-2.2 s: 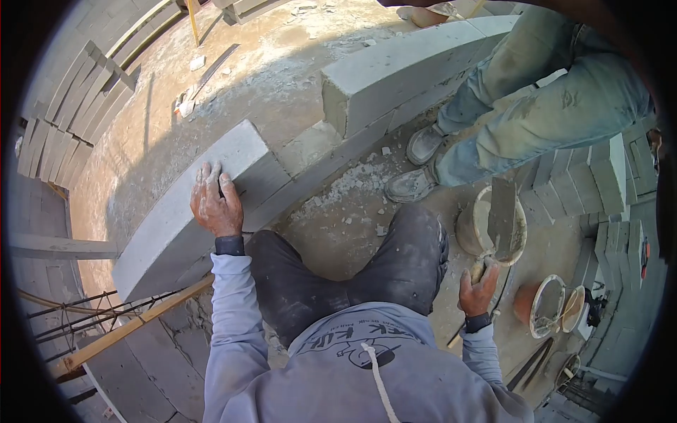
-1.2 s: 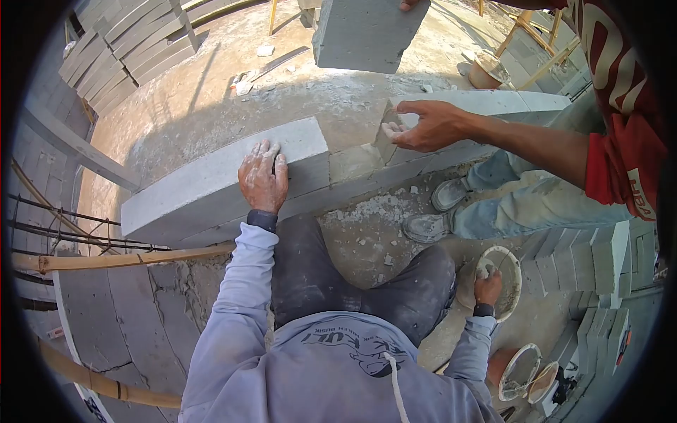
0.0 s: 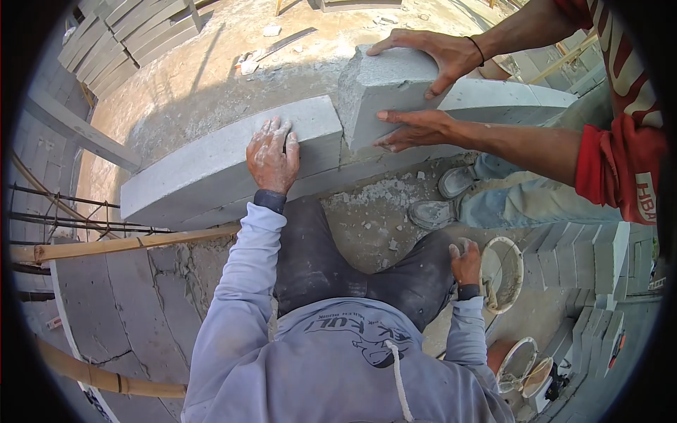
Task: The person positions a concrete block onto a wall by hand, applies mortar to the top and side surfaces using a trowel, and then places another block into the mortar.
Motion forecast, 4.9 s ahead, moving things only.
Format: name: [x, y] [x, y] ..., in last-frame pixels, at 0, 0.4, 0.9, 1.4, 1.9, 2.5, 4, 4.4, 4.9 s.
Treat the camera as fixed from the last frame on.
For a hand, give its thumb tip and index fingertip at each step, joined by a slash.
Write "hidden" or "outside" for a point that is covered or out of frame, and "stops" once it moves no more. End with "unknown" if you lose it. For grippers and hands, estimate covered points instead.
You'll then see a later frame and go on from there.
short cut grey concrete block: [387, 93] [387, 93] [387, 93] [387, 93] [387, 93] [387, 93] [352, 96] [356, 89] [357, 81]
left hand: [292, 137]/[288, 125] [293, 137]/[289, 125] [293, 137]/[289, 125] [293, 137]/[290, 124] [293, 135]/[290, 124] [332, 99]/[324, 91] [364, 95]/[338, 102] stops
right hand: [453, 248]/[462, 240] [448, 250]/[456, 242] [435, 241]/[443, 233] [400, 228]/[407, 219] [399, 237]/[405, 228] [401, 188]/[409, 181] [374, 112]/[372, 134] stops

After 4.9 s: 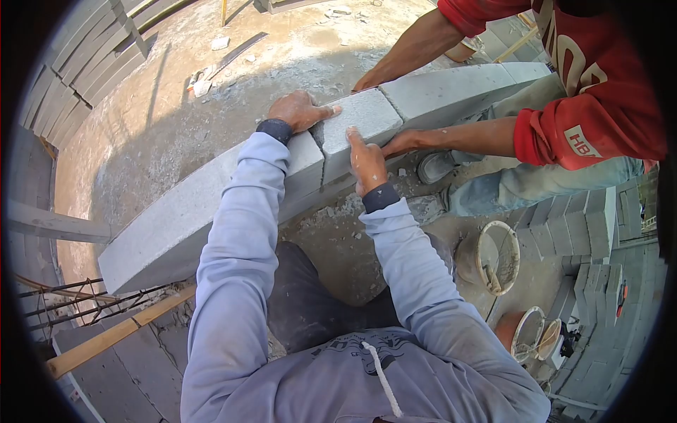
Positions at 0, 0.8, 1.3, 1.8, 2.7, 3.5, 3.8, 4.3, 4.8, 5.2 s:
left hand: [338, 111]/[307, 122] [339, 113]/[305, 117] [338, 111]/[305, 118] [339, 111]/[306, 119] [338, 113]/[309, 110] [338, 112]/[307, 122] [338, 113]/[307, 124] [340, 113]/[310, 117] [337, 152]/[331, 129] [331, 147]/[330, 132]
right hand: [351, 130]/[349, 150] [351, 128]/[348, 150] [362, 118]/[375, 138] [365, 116]/[368, 133] [395, 128]/[395, 142] [392, 125]/[381, 146] [392, 126]/[380, 146] [392, 127]/[380, 146] [406, 81]/[392, 108] [369, 65]/[365, 95]

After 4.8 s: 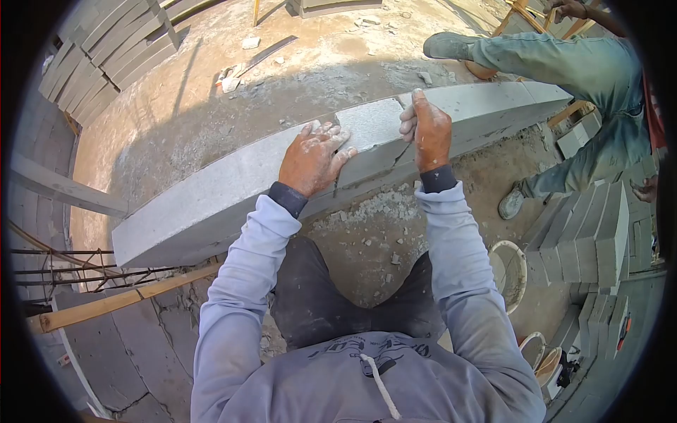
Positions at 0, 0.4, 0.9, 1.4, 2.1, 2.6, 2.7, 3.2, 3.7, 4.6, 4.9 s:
steel trowel with wooden handle: [493, 288] [493, 288] [493, 288] [497, 292] [501, 290] [509, 292] [509, 293] [512, 295] [545, 194] [375, 126] [312, 150]
left hand: [351, 156]/[347, 134] [345, 150]/[346, 136] [346, 151]/[345, 135] [351, 155]/[354, 142] [342, 147]/[341, 137] [349, 155]/[345, 141] [348, 153]/[344, 140] [347, 155]/[343, 141] [351, 224]/[347, 203] [277, 300]/[265, 287] [281, 298]/[268, 285]
right hand: [419, 92]/[405, 118] [387, 75]/[382, 104] [426, 127]/[414, 149] [503, 294]/[506, 300] [506, 293]/[507, 290] [504, 314]/[509, 311] [503, 315]/[506, 315] [507, 316]/[505, 320] [546, 222]/[546, 227] [405, 132]/[410, 121] [351, 148]/[352, 136]

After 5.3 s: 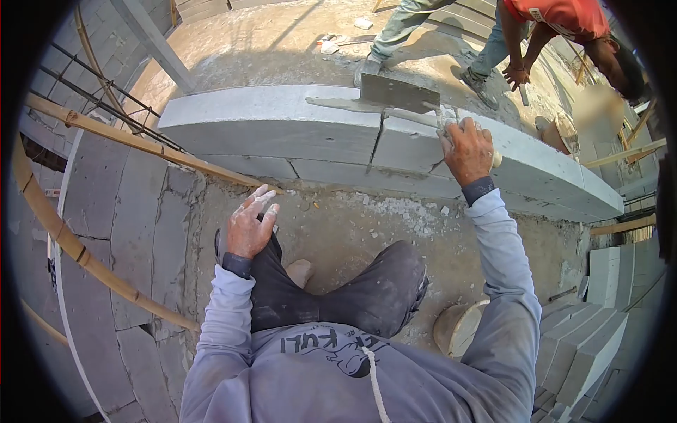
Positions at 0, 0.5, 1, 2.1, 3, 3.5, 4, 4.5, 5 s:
steel trowel with wooden handle: [413, 102] [459, 144] [450, 178] [512, 158] [409, 116] [320, 109] [440, 143] [513, 340] [474, 328]
left hand: [274, 209]/[270, 194] [295, 201]/[293, 187] [327, 195]/[326, 182] [347, 193]/[348, 184] [340, 191]/[341, 183] [338, 191]/[337, 184] [352, 192]/[351, 186] [352, 193]/[351, 184] [359, 190]/[357, 180]
right hand: [445, 141]/[450, 132] [470, 180]/[485, 177] [453, 223]/[461, 216] [511, 180]/[522, 192] [414, 152]/[433, 157] [331, 139]/[353, 142] [446, 181]/[461, 186] [499, 361]/[505, 364] [469, 339]/[470, 339]

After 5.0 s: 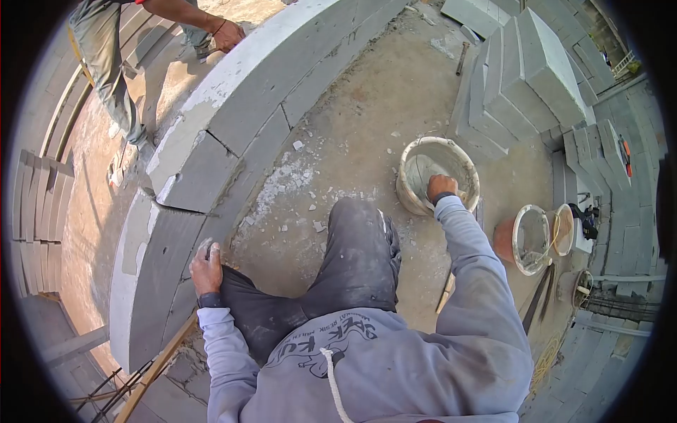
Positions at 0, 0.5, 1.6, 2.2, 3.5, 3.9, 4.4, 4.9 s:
steel trowel with wooden handle: [427, 176] [459, 189] [170, 112] [173, 121] [148, 262] [232, 278] [135, 270] [188, 138]
left hand: [214, 246]/[208, 240] [220, 235]/[214, 231] [193, 322]/[183, 317] [190, 314]/[182, 310] [228, 411]/[231, 406] [251, 414]/[254, 412] [220, 396]/[227, 391] [220, 384]/[223, 379]
right hand: [436, 187]/[438, 185] [472, 217]/[477, 213] [216, 98]/[200, 92] [221, 110]/[205, 105] [163, 288]/[175, 278] [249, 307]/[262, 301] [166, 307]/[168, 280] [208, 175]/[226, 153]

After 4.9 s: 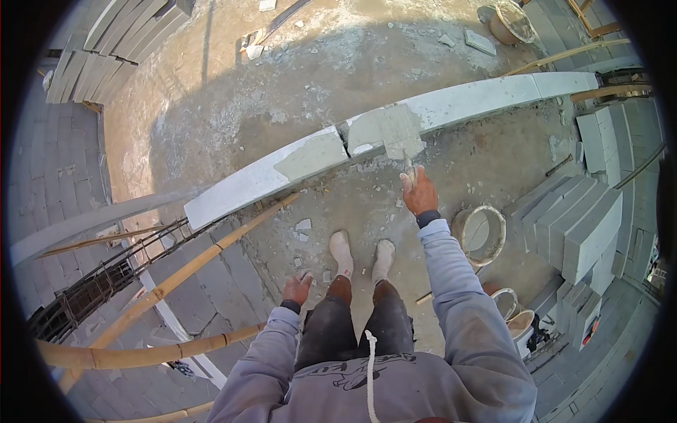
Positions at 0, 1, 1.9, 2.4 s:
steel trowel with wooden handle: [402, 139] [298, 172] [394, 136] [463, 237]
left hand: [310, 277]/[306, 273] [293, 287]/[292, 284] [279, 279]/[278, 275] [304, 268]/[300, 263]
right hand: [405, 177]/[418, 169] [309, 212]/[320, 202] [392, 172]/[404, 167] [451, 248]/[457, 255]

